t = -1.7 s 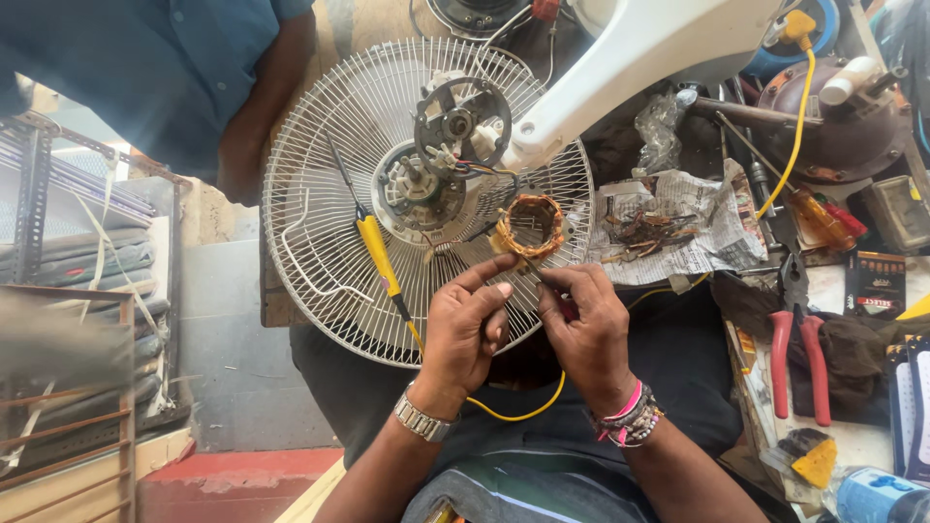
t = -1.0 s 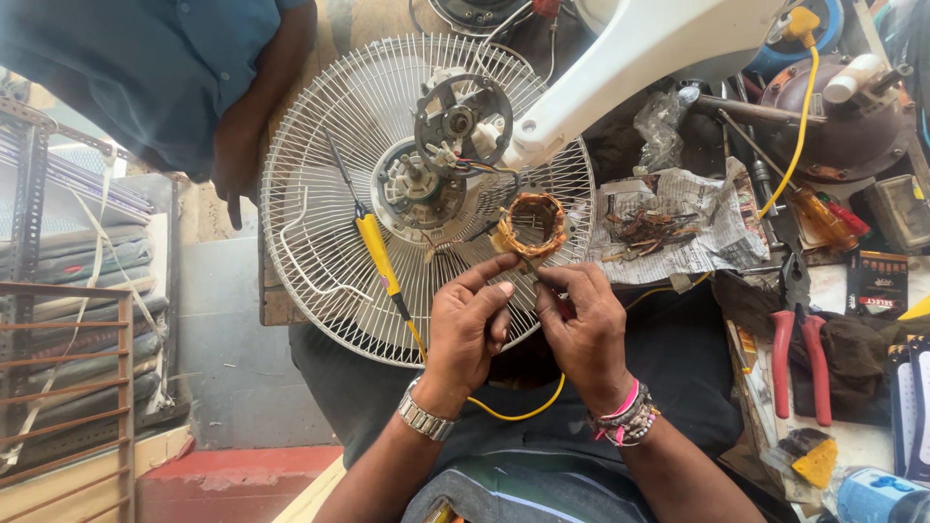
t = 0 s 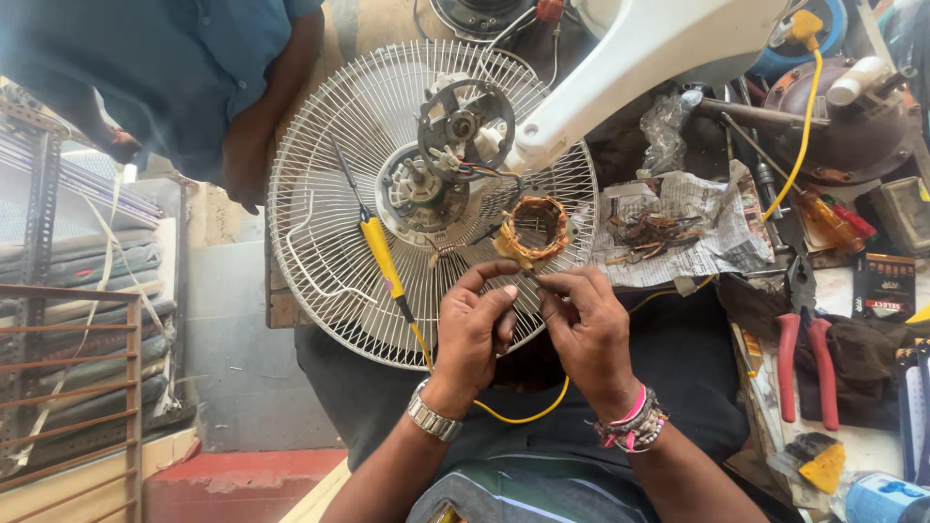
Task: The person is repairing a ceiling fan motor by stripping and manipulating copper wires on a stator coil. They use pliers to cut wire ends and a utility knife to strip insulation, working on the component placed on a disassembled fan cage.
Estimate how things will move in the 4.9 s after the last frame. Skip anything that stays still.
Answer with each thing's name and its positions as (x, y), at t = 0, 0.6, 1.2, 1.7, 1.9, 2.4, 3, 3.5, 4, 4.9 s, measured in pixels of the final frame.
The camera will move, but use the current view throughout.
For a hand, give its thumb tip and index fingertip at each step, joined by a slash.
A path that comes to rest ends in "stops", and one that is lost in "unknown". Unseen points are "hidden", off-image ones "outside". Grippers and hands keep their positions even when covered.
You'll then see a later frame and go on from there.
pink utility knife: (558, 298) (558, 293) (560, 297) (563, 293) (560, 292) (552, 292) (563, 294) (560, 293) (556, 300) (640, 346)
left hand: (511, 289)/(516, 269) (513, 290)/(521, 263) (513, 289)/(518, 270) (513, 291)/(521, 264) (512, 292)/(519, 264) (508, 291)/(516, 263) (515, 288)/(521, 265) (516, 289)/(521, 261) (510, 285)/(512, 270) (508, 257)/(499, 238)
right hand: (542, 292)/(543, 277) (541, 289)/(545, 273) (545, 293)/(543, 277) (546, 290)/(549, 274) (545, 290)/(547, 274) (546, 291)/(546, 273) (548, 291)/(550, 276) (545, 287)/(547, 272) (546, 301)/(550, 288) (632, 344)/(635, 336)

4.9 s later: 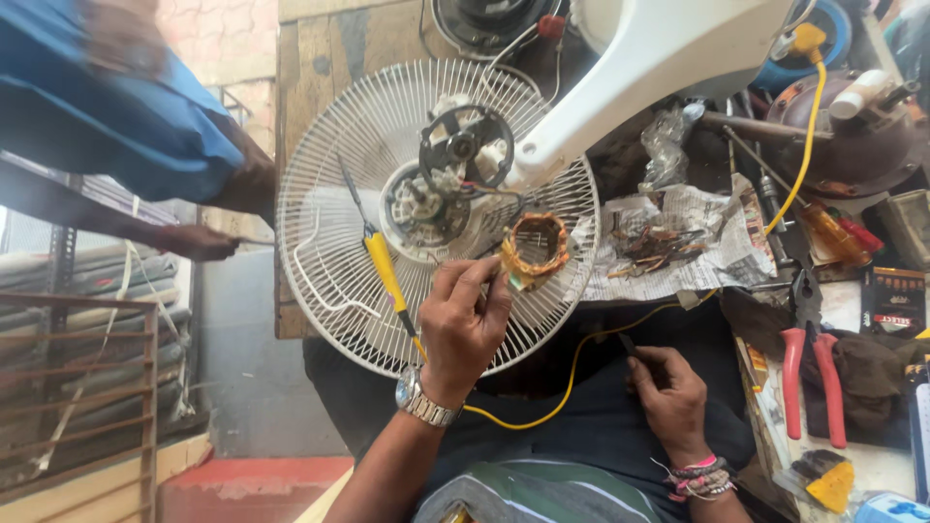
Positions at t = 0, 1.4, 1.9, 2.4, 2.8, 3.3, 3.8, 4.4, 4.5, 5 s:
left hand: (504, 276)/(495, 258) (512, 250)/(516, 252) (516, 235)/(513, 243) (522, 229)/(520, 229) (525, 223)/(517, 230) (520, 220)/(502, 228) (541, 222)/(520, 216) (519, 242)/(513, 243) (523, 233)/(523, 233) (550, 229)/(540, 236)

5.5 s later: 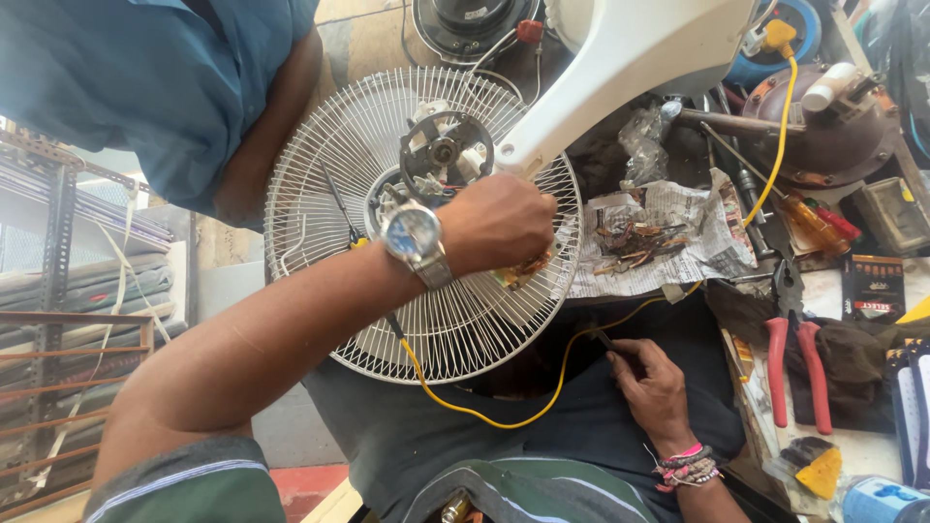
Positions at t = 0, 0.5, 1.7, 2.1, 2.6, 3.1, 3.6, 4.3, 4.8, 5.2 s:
left hand: (538, 224)/(506, 230) (466, 233)/(452, 221) (510, 272)/(508, 271) (502, 265)/(505, 263) (500, 257)/(502, 246) (510, 290)/(498, 279) (510, 285)/(498, 274) (504, 286)/(498, 283) (295, 283)/(284, 277) (475, 300)/(461, 301)

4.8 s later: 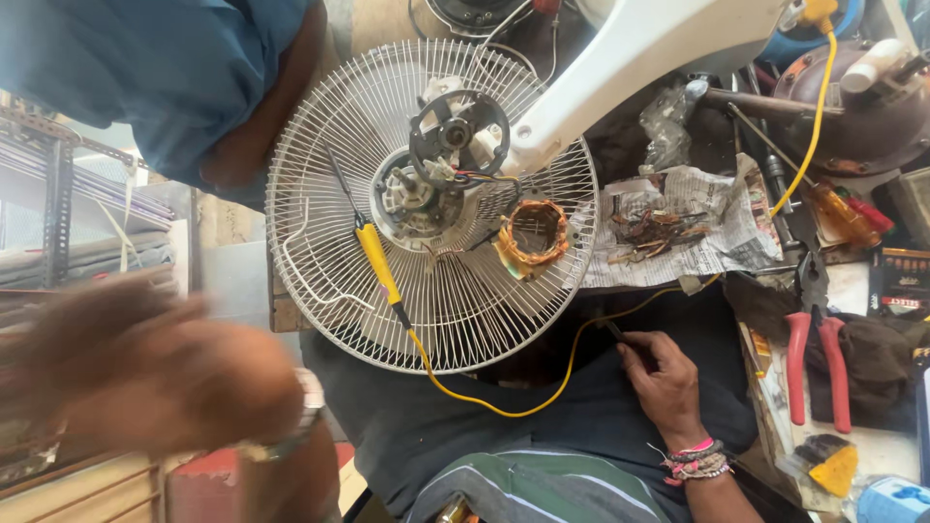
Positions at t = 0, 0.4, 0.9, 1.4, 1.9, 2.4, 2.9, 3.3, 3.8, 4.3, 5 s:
pink utility knife: (631, 346) (628, 348) (627, 348) (630, 349) (629, 350) (661, 348) (855, 328) (855, 337) stops
left hand: (300, 275)/(288, 269) (488, 293)/(474, 294) (505, 274)/(497, 262) (506, 274)/(497, 255) (507, 273)/(502, 256) (508, 280)/(498, 262) (494, 280)/(481, 245) (506, 279)/(498, 242) (500, 263)/(504, 234) (505, 251)/(489, 252) (495, 247)/(500, 226)
right hand: (623, 348)/(628, 338) (622, 349)/(625, 339) (621, 349)/(626, 339) (621, 350)/(626, 340) (621, 351)/(626, 342) (657, 342)/(666, 331) (834, 310)/(854, 301) (551, 270)/(555, 241) (532, 263)/(531, 250) (525, 264)/(528, 244) (543, 240)/(545, 230)

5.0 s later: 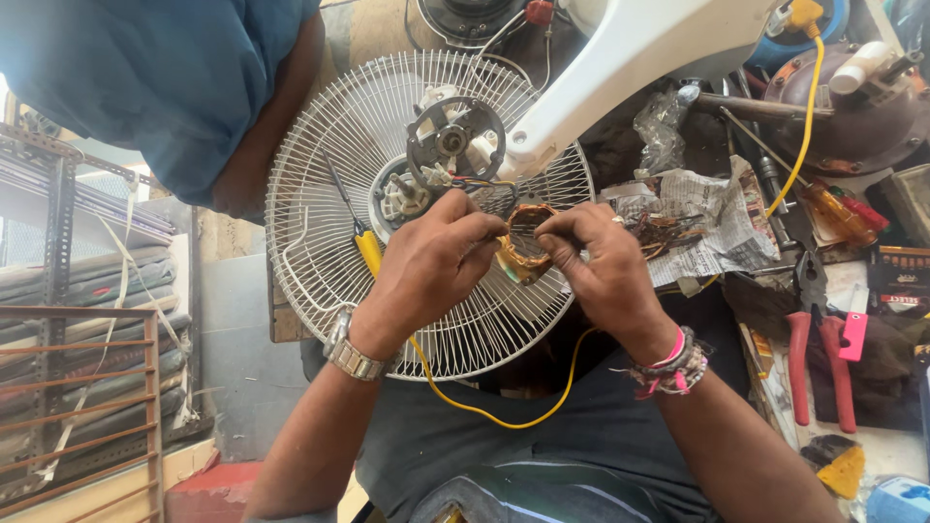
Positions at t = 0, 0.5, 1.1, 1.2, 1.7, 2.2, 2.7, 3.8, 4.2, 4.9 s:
left hand: (493, 250)/(497, 230) (489, 253)/(511, 235) (491, 257)/(514, 241) (494, 259)/(515, 241) (505, 251)/(518, 242) (510, 247)/(514, 240) (512, 248)/(516, 242) (494, 228)/(499, 217) (504, 261)/(524, 243) (512, 251)/(518, 244)
right hand: (541, 243)/(543, 233) (549, 249)/(549, 231) (548, 249)/(546, 230) (548, 249)/(546, 230) (549, 253)/(546, 230) (545, 257)/(544, 231) (535, 263)/(539, 236) (562, 249)/(561, 233) (622, 344)/(619, 333) (614, 379)/(613, 368)

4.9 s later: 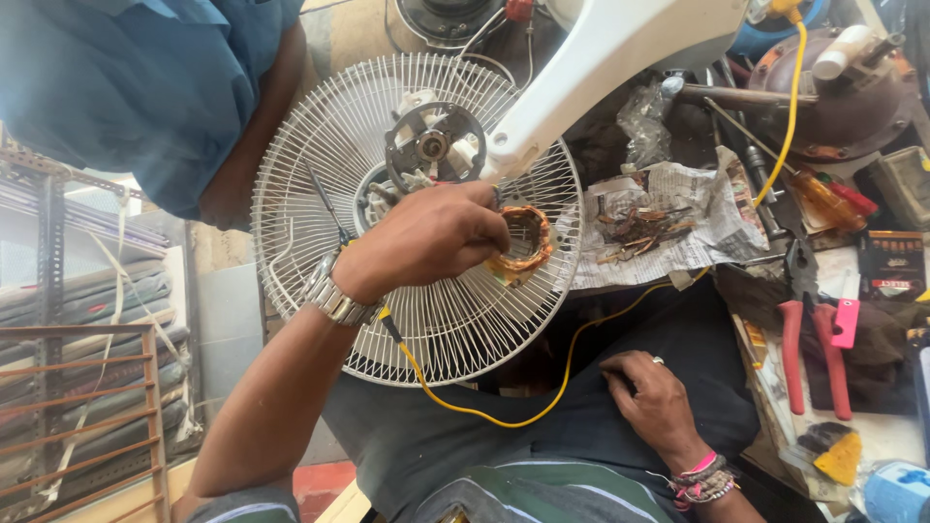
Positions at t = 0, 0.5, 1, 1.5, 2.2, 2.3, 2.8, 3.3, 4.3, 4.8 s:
pink utility knife: (846, 318) (843, 314) (841, 312) (794, 312) (523, 276) (517, 278) (532, 276) (520, 273) (528, 265) (514, 279)
left hand: (495, 256)/(501, 249) (377, 273)/(388, 260) (458, 259)/(468, 240) (431, 274)/(482, 248) (438, 263)/(493, 242) (434, 267)/(494, 248) (426, 272)/(481, 253) (435, 264)/(493, 247) (429, 268)/(480, 253) (426, 278)/(482, 263)
right hand: (607, 377)/(606, 366) (675, 242)/(691, 226) (850, 299)/(874, 287) (811, 274)/(829, 252) (513, 263)/(511, 233) (509, 266)/(504, 238) (527, 264)/(524, 239) (512, 268)/(507, 242) (520, 267)/(515, 241) (508, 281)/(503, 256)

